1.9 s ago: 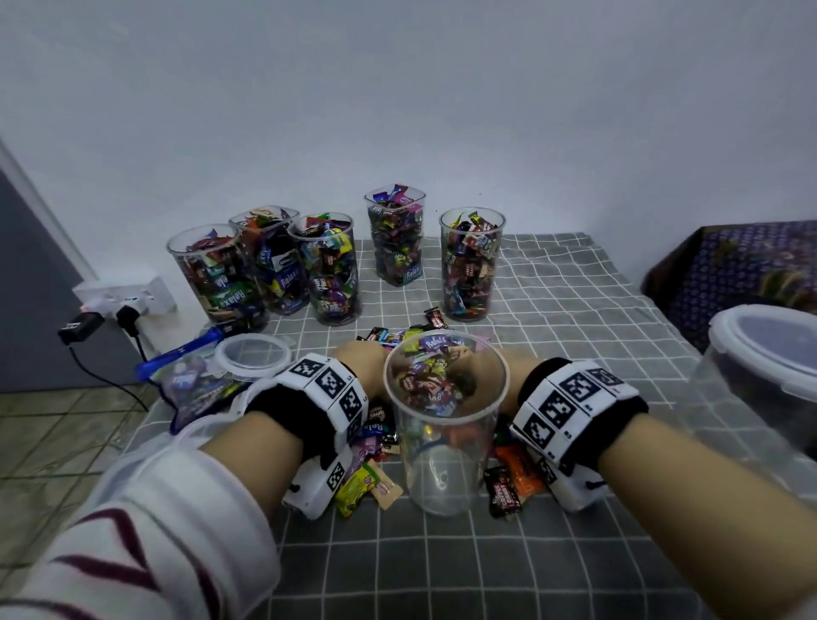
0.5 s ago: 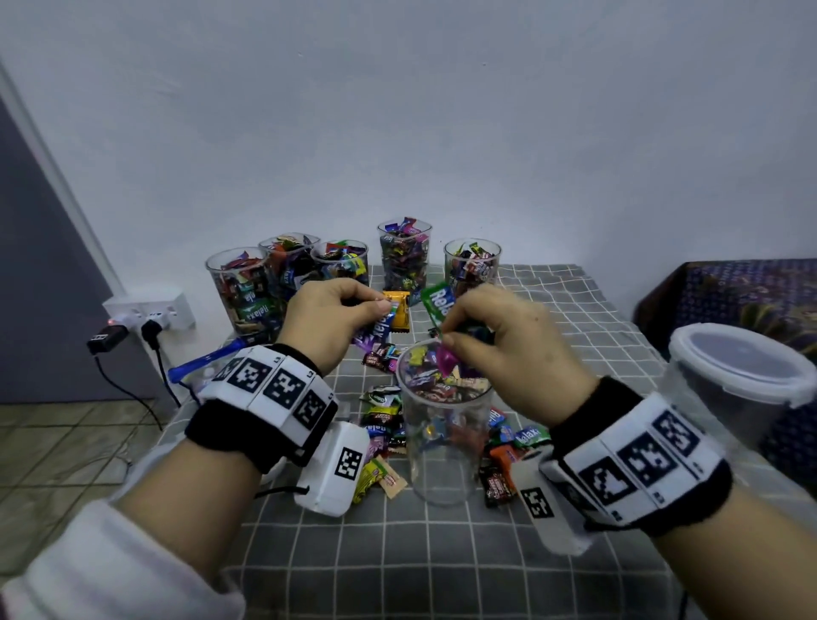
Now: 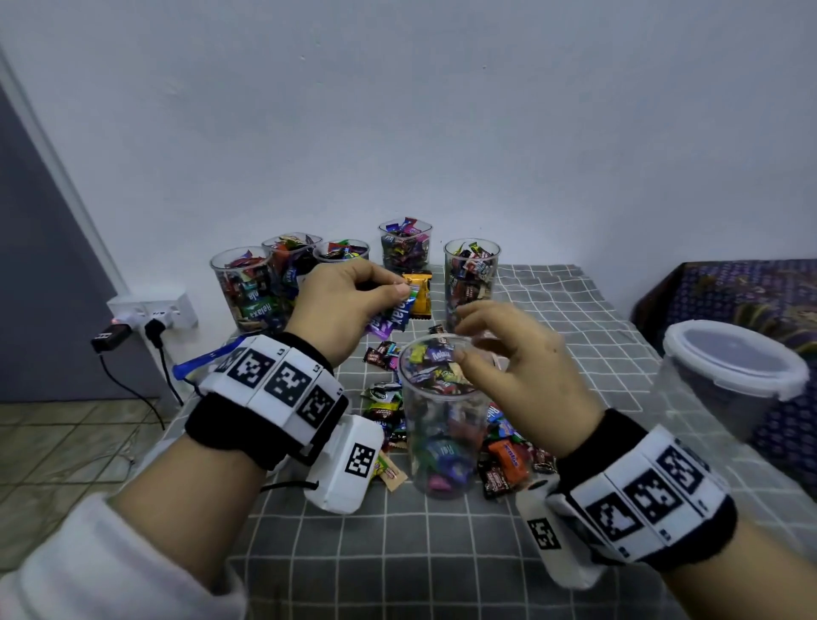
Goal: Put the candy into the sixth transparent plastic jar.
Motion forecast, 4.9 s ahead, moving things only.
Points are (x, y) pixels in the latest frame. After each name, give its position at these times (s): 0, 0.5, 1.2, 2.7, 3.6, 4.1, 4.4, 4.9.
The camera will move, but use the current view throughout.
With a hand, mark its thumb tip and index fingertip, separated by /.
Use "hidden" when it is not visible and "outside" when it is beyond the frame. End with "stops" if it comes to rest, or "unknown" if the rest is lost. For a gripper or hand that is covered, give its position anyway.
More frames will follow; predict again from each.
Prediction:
handful of orange, blue and purple candies: (403, 304) (448, 354) hidden hidden hidden hidden hidden hidden
handful of candies with yellow-green wrapper: hidden hidden hidden (367, 458) (348, 405) (368, 341) (387, 314) (436, 313)
handful of dark-wrapped candies: hidden hidden hidden (503, 448) (532, 415) (529, 339) (466, 331) hidden
left hand: (406, 286)/(405, 284) (460, 333)/(459, 336) (503, 353)/(494, 347) (369, 472)/(373, 422) (360, 416)/(361, 410) (377, 353)/(376, 356) (399, 325)/(403, 321) (448, 329)/(450, 327)
right hand: (450, 353)/(448, 336) (445, 418)/(449, 350) (440, 417)/(449, 344) (495, 470)/(483, 426) (534, 420)/(522, 413) (521, 346)/(513, 342) (456, 339)/(453, 326) (441, 420)/(456, 335)

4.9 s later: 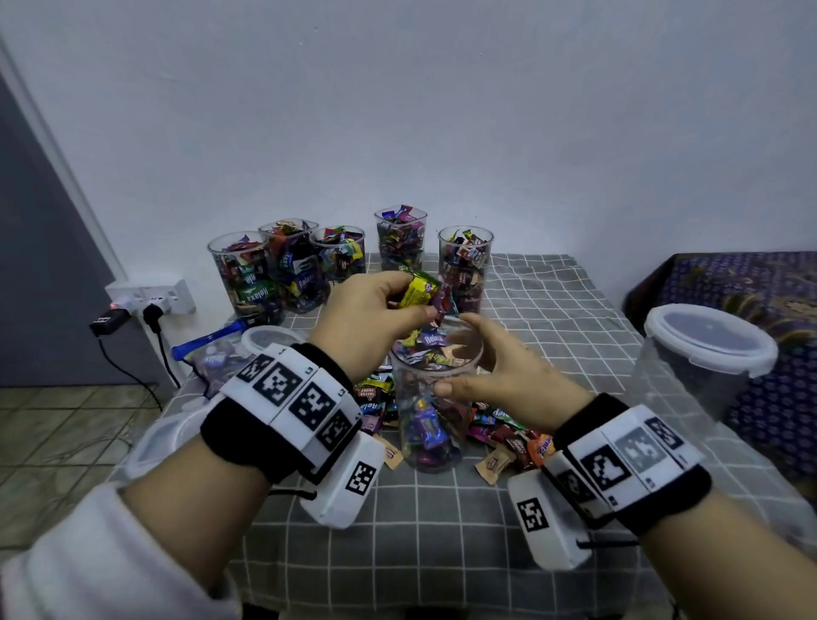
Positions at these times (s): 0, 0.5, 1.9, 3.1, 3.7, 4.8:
handful of candies with yellow-green wrapper: (426, 293) (441, 408) (437, 409) hidden hidden hidden
handful of black and tan candies: hidden hidden hidden (496, 371) (428, 315) hidden
handful of pink and mixed candies: hidden hidden hidden (388, 372) (388, 370) (426, 410)
left hand: (437, 308)/(438, 306) (461, 330)/(460, 288) (387, 442)/(398, 401) (389, 365)/(390, 355) (388, 366)/(394, 353) (433, 281)/(441, 267)
right hand: (429, 394)/(446, 316) (432, 389)/(442, 322) (485, 451)/(462, 391) (508, 378)/(502, 375) (434, 325)/(434, 322) (425, 402)/(447, 333)

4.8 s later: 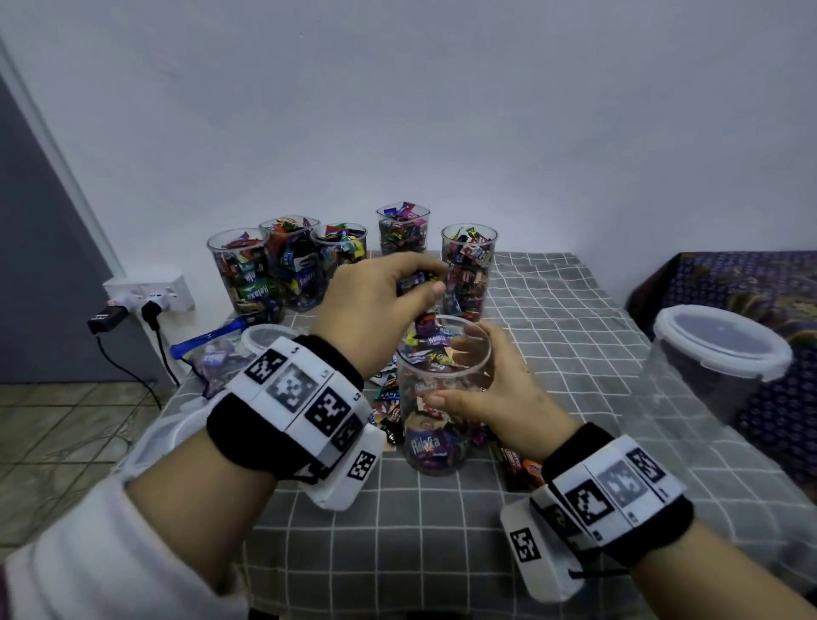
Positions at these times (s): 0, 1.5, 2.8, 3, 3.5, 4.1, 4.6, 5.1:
handful of pink, red and blue candies: hidden hidden hidden hidden hidden (483, 293) (447, 311) hidden
left hand: (439, 281)/(446, 267) (385, 421)/(391, 432) (396, 371)/(402, 354) (405, 359)/(407, 353) (420, 333)/(420, 325) (420, 327)/(417, 313) (417, 322)/(416, 311) (415, 321)/(410, 315)
right hand: (430, 404)/(452, 334) (514, 467)/(509, 472) (441, 379)/(430, 360) (440, 370)/(439, 368) (452, 343)/(446, 344) (474, 288)/(468, 279) (449, 320)/(427, 301) (418, 386)/(458, 285)

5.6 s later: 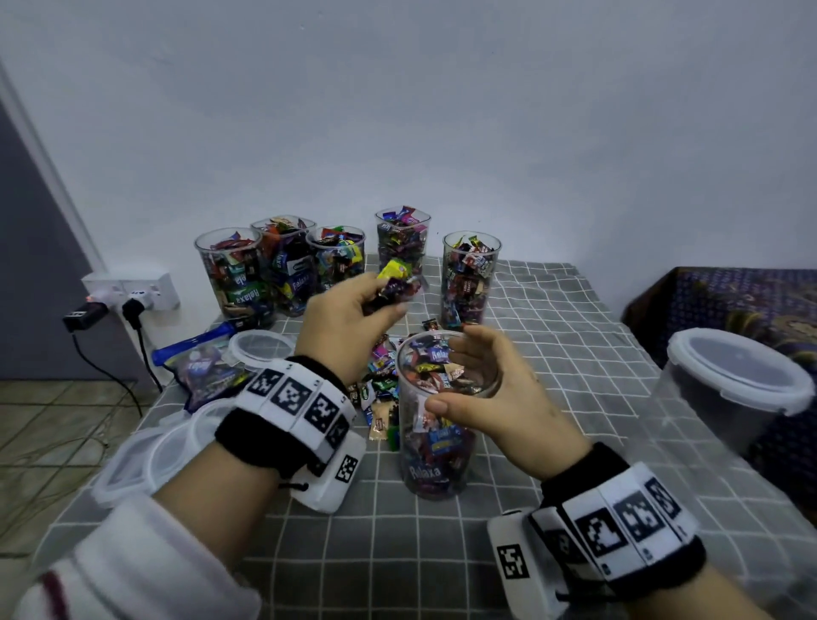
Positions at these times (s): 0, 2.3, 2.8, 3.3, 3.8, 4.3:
handful of tan and dark candies: hidden hidden hidden hidden (494, 280) (457, 346)
left hand: (404, 307)/(408, 293) (411, 381)/(409, 375) (404, 370)/(405, 377) (409, 351)/(413, 354) (419, 336)/(420, 341) (424, 346)/(418, 345)
right hand: (429, 413)/(454, 327) (441, 402)/(437, 376) (440, 384)/(445, 383) (458, 363)/(458, 362) (495, 287)/(487, 273) (456, 349)/(438, 330)

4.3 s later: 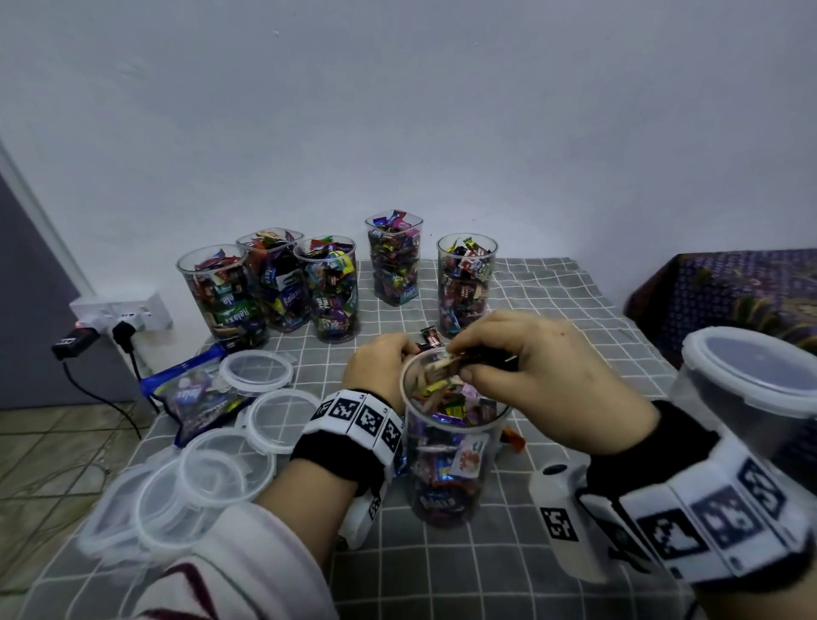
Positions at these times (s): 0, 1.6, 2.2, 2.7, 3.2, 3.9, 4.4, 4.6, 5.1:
handful of blue and mixed candies: hidden (452, 367) (451, 402) (443, 403) hidden hidden hidden hidden hidden
handful of blue and pink candies: hidden hidden hidden hidden hidden hidden hidden (495, 352) (491, 305)
left hand: (423, 359)/(417, 358) (441, 369)/(457, 369) (460, 335)/(479, 325) (402, 461)/(403, 383) (415, 392)/(425, 371) (414, 374)/(413, 375) (410, 366)/(414, 364) stops
right hand: (457, 368)/(436, 348) (444, 456)/(452, 366) (441, 461)/(457, 364) (490, 466)/(470, 366) (454, 421)/(438, 367) (454, 386)/(454, 386) (471, 376)/(465, 366) (482, 370)/(482, 359) (483, 311)/(483, 303)

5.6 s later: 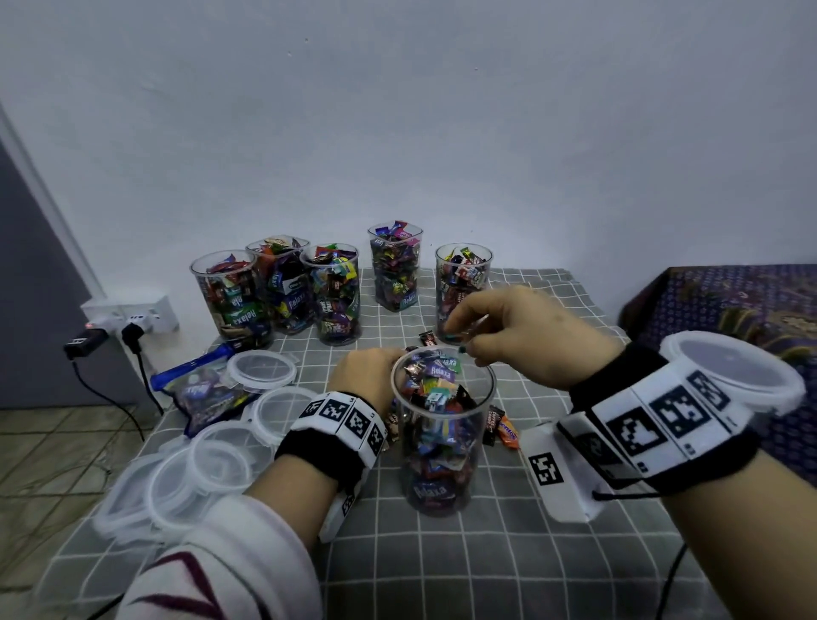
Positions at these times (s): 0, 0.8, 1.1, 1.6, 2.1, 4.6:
handful of black and blue candies: hidden (385, 354) (384, 333) (440, 306) (445, 357) (433, 411)
left hand: (405, 364)/(409, 364) (396, 352)/(403, 353) (377, 321)/(390, 313) (439, 287)/(457, 277) (461, 360)/(481, 327) (404, 375)/(399, 377)
right hand: (464, 346)/(442, 333) (458, 364)/(448, 340) (464, 387)/(464, 315) (432, 442)/(446, 355) (440, 440)/(445, 359) (444, 378)/(447, 379)

